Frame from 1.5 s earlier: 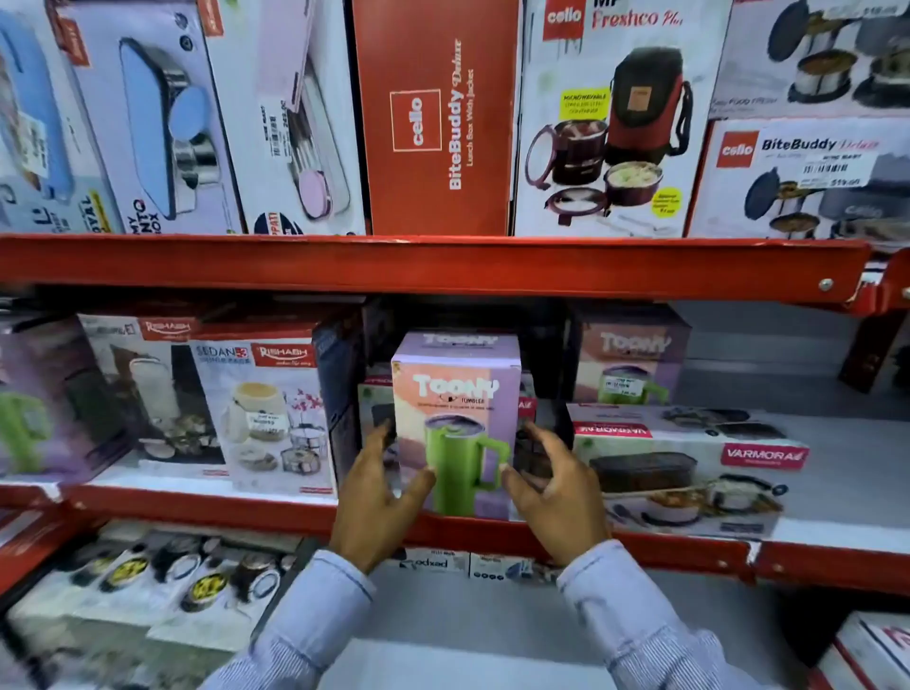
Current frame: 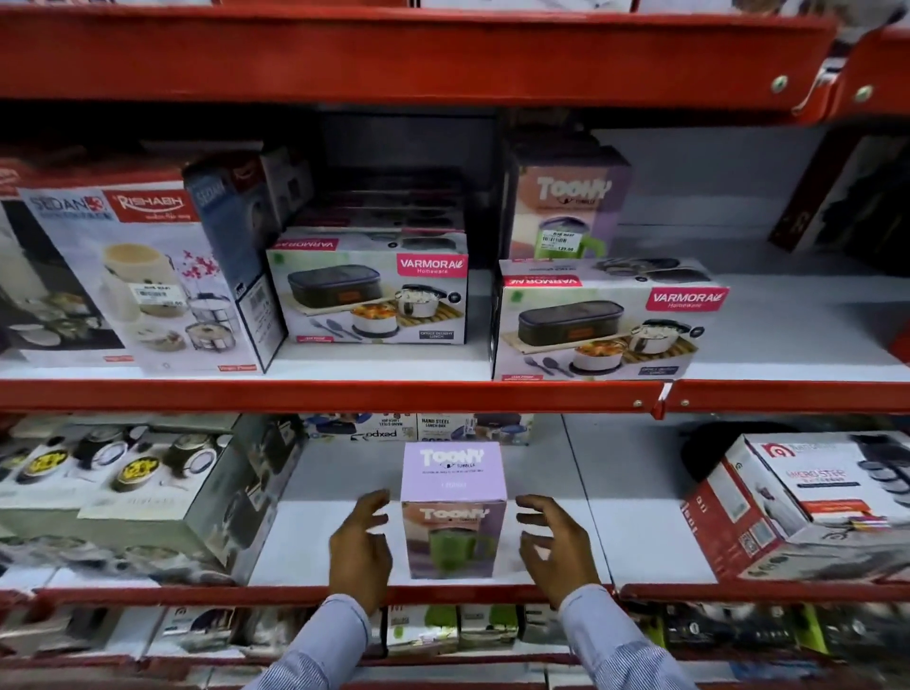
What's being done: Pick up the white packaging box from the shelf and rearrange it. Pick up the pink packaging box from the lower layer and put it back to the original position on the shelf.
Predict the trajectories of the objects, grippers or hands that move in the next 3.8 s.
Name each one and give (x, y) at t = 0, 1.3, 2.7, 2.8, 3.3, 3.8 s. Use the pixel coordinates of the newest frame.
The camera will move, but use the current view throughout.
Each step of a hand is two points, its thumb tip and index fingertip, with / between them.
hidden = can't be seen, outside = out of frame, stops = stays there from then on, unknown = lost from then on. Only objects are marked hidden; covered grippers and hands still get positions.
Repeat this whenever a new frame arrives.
pink-purple Toony mug box: (454, 512) (454, 512) (454, 512) (441, 514) (479, 507) (759, 250)
white Varmora lunch box package: (604, 322) (430, 292) (353, 323) stops
left hand: (365, 543)/(392, 494) (319, 312)/(295, 288) (410, 558)/(382, 494) (432, 554)/(411, 493) (454, 529)/(425, 463) (589, 331)/(533, 263)
right hand: (526, 538)/(517, 505) (544, 319)/(556, 290) (520, 540)/(511, 490) (498, 550)/(494, 499) (523, 520)/(532, 474) (701, 332)/(712, 282)

